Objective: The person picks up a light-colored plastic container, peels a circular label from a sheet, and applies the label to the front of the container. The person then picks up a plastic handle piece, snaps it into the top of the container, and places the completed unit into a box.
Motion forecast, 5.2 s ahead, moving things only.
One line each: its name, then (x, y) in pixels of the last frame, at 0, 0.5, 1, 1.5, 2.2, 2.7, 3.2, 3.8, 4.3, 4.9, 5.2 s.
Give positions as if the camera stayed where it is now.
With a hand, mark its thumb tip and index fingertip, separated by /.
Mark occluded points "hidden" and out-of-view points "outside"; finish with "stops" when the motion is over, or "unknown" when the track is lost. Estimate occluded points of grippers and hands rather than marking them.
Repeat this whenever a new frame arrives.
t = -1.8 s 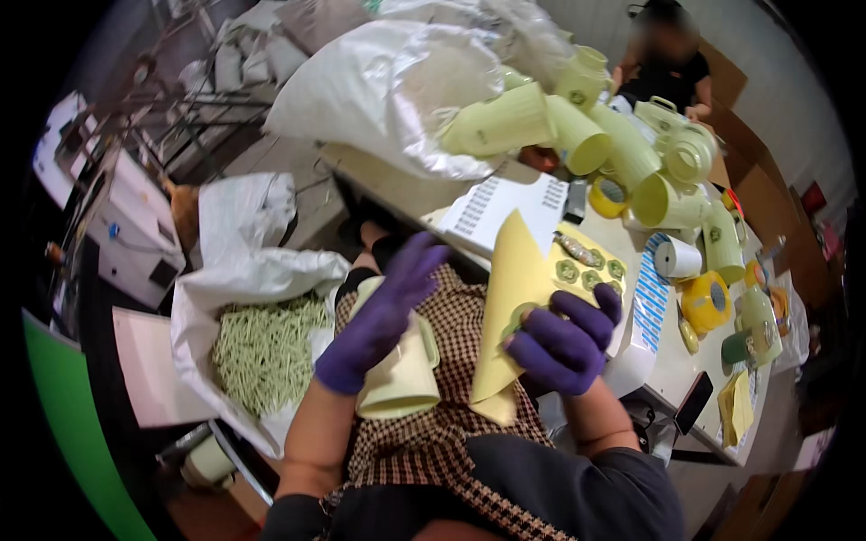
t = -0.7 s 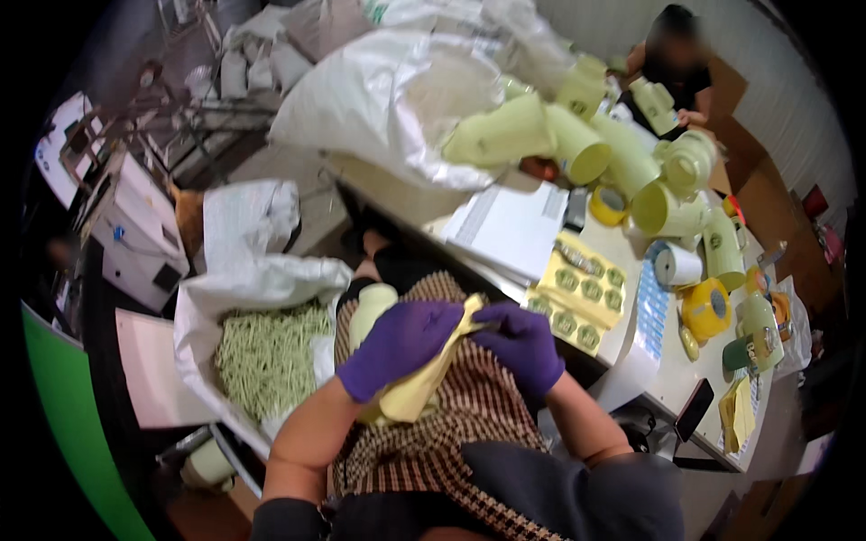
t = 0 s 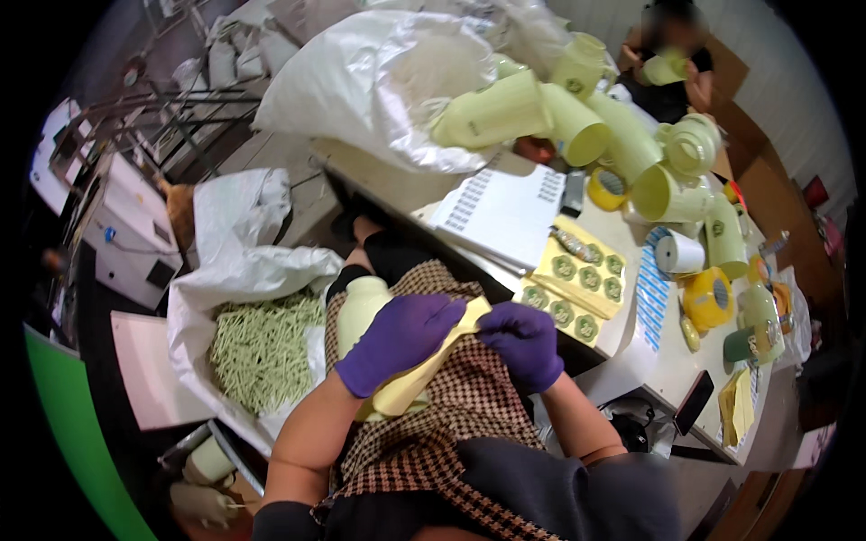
pale green plastic jug: (368, 331) (368, 331) (368, 331) (355, 374) (358, 382) (362, 380) (363, 375) (392, 361) (401, 357) stops
yellow sticker backing sheet: (428, 362) (400, 367) (364, 250) (358, 277) (338, 291) (355, 285) hidden hidden hidden hidden hidden
green flower-shaped sticker: hidden (447, 361) (449, 342) (391, 379) (398, 392) (400, 403) (384, 394) hidden hidden hidden hidden
small knife with wrapped handle: (575, 245) (575, 245) (575, 245) (575, 245) (575, 245) (575, 245) (575, 245) (575, 245) (578, 234) (560, 212) (529, 250)
left hand: (458, 315)/(453, 316) (446, 330)/(434, 332) (362, 268)/(358, 273) (337, 296)/(343, 292) (334, 309)/(332, 319) (356, 324)/(344, 321) (300, 337)/(316, 317) (370, 287)/(366, 296) (526, 272)/(527, 243) (529, 278)/(534, 256) (496, 246)/(492, 227)
right hand: (478, 338)/(480, 323) (464, 362)/(458, 354) (450, 328)/(448, 322) (393, 358)/(390, 355) (417, 445)/(387, 421) (367, 322)/(351, 282) (556, 336)/(547, 331) (560, 321)/(563, 296) (573, 245)/(573, 224) (555, 215)/(555, 209) (586, 181)/(582, 164)

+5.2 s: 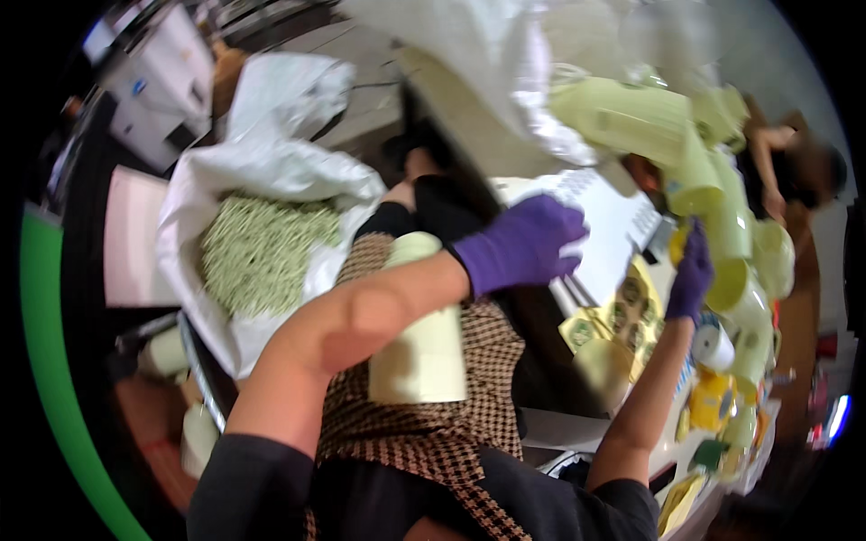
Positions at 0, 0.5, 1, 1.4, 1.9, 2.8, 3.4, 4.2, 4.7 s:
pale green plastic jug: (417, 338) (408, 363) (404, 371) (407, 359) (640, 261) hidden hidden hidden hidden
pale green plastic jug: hidden hidden hidden hidden hidden (216, 435) (271, 336) (292, 361) (271, 331)
small knife with wrapped handle: (596, 280) (476, 358) (481, 363) hidden hidden hidden (617, 254) stops
small black-text brand label: hidden (422, 343) (413, 347) (404, 349) hidden hidden hidden hidden hidden
thin pale green plastic stick: hidden hidden hidden hidden hidden hidden (362, 292) (297, 348) hidden
left hand: (571, 264)/(575, 239) (406, 282)/(435, 256) (421, 342)/(433, 252) (394, 358)/(426, 263) (327, 289)/(329, 232) (214, 435)/(192, 425) (245, 389)/(225, 362) (322, 376)/(265, 337) (339, 361)/(324, 336)
right hand: (678, 236)/(682, 217) (447, 367)/(434, 346) (445, 366)/(426, 343) (566, 321)/(582, 284) (705, 290)/(703, 255) (552, 270)/(540, 238) (312, 333)/(327, 259) (319, 395)/(304, 378) (334, 388)/(322, 362)

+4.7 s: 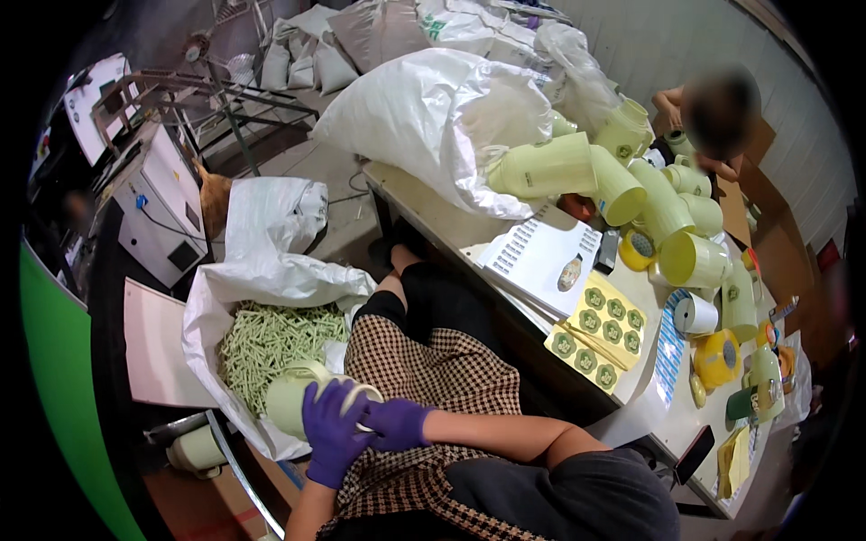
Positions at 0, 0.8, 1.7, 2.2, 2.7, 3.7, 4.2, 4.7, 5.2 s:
pale green plastic jug: (309, 400) (316, 402) (316, 399) (323, 395) (381, 340) (427, 366) (432, 370) (375, 367) (421, 389)
small blue and white label: hidden hidden hidden hidden hidden (487, 329) (432, 320) hidden hidden
left hand: (372, 416)/(356, 394) (335, 427)/(312, 425) (356, 422)/(298, 377) (361, 422)/(318, 371) (402, 423)/(410, 411) (437, 438)/(457, 436) (442, 440)/(458, 440) (361, 385)/(359, 346) (419, 321)/(422, 322)
right hand: (370, 444)/(356, 425) (492, 147)/(495, 144) (323, 409)/(322, 405) (340, 431)/(335, 422) (645, 385)/(655, 371) (504, 328)/(504, 329) (434, 311)/(441, 321) (522, 358)/(525, 340) (593, 308)/(605, 286)

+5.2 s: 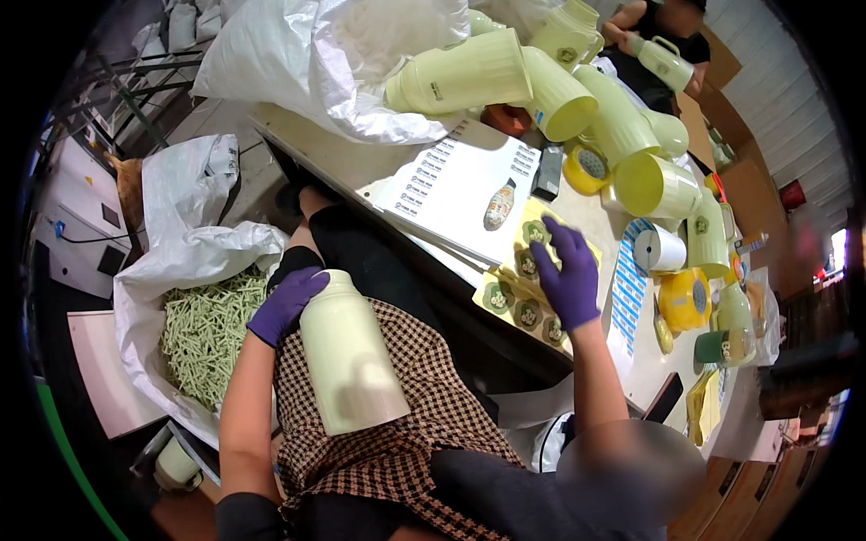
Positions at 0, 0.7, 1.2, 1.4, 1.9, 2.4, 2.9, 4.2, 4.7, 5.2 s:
pale green plastic jug: (349, 354) (334, 352) (335, 343) (335, 343) (335, 343) (335, 343) (335, 343) (325, 387) (325, 384) (316, 370)
green flower-shaped sticker: hidden hidden hidden hidden hidden (539, 231) hidden (322, 381) (326, 378) (326, 363)
small knife with wrapped handle: (499, 206) (572, 250) hidden hidden hidden hidden hidden hidden hidden hidden
left hand: (327, 281)/(333, 280) (287, 287)/(290, 260) (516, 308)/(529, 268) (512, 308)/(529, 270) (510, 307)/(522, 268) (513, 305)/(529, 272) (503, 298)/(517, 272) (289, 294)/(286, 286) (303, 298)/(290, 282) (263, 298)/(254, 279)
right hand: (532, 248)/(547, 219) (559, 242)/(559, 217) (545, 264)/(547, 252) (544, 257)/(546, 242) (630, 227)/(647, 200) (552, 263)/(556, 251) (635, 210)/(638, 188) (349, 396)/(322, 384) (354, 394)/(325, 381) (399, 396)/(374, 366)

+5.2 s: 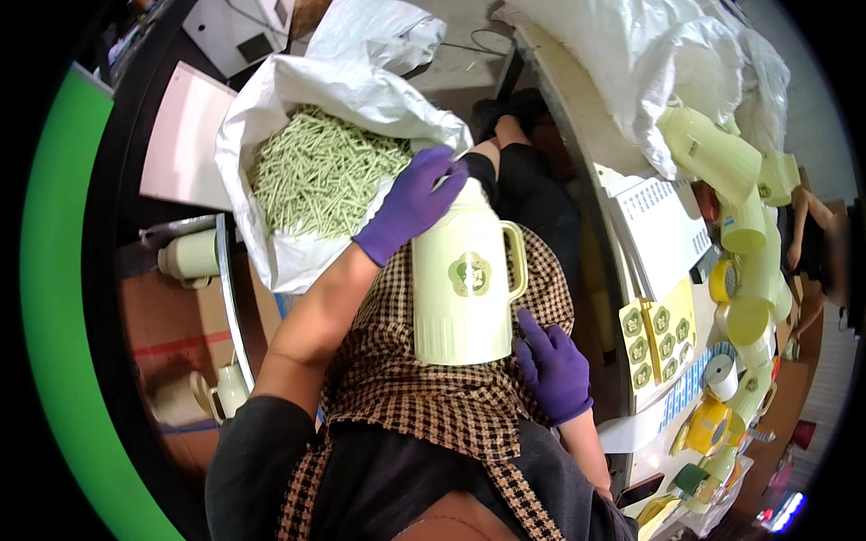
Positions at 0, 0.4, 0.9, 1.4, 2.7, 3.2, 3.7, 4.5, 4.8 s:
pale green plastic jug: (461, 275) (475, 284) (496, 261) (496, 261) (492, 295) (492, 294) (483, 276) stops
small black-text brand label: hidden hidden hidden hidden (522, 276) (523, 277) (497, 246) stops
left hand: (462, 179)/(460, 157) (512, 188)/(502, 191) (645, 276)/(656, 261) (639, 278)/(641, 272) (519, 212)/(535, 193) (525, 244)/(539, 191) (490, 241)/(498, 183) (477, 364)/(469, 362) (470, 365)/(463, 364)
right hand: (522, 346)/(528, 309) (659, 289)/(667, 276) (689, 267)/(690, 264) (690, 252)/(690, 250) (527, 304)/(527, 277) (532, 307)/(522, 275) (631, 273)/(655, 234) (515, 327)/(515, 286) (511, 330)/(511, 290)

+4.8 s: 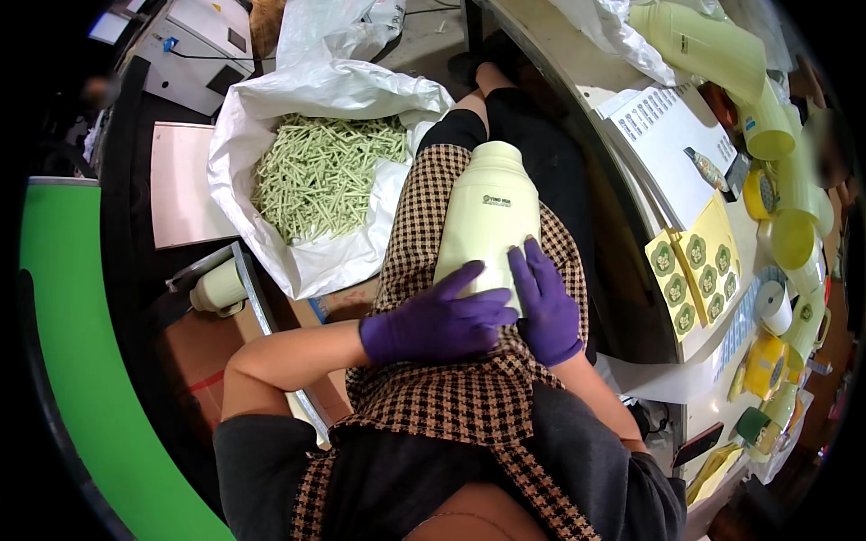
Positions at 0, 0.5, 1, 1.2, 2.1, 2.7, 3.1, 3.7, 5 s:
pale green plastic jug: (490, 233) (576, 200) hidden hidden hidden hidden hidden hidden hidden
pale green plastic jug: (219, 287) (219, 287) (219, 287) (219, 287) (306, 283) (358, 273) (381, 262) (314, 200) (345, 255)
left hand: (487, 335)/(478, 336) (345, 293)/(348, 281) (274, 310)/(272, 304) (246, 284)/(233, 288) (284, 325)/(271, 307) (390, 289)/(327, 230) (423, 300)/(373, 237) (329, 228)/(299, 225) (360, 278)/(291, 194)
right hand: (528, 289)/(514, 247) (629, 258)/(622, 238) (730, 153)/(717, 131) (631, 196)/(624, 178) (412, 250)/(410, 186) (397, 326)/(380, 247) (403, 304)/(385, 278) (600, 88)/(602, 67) (386, 217)/(388, 203)

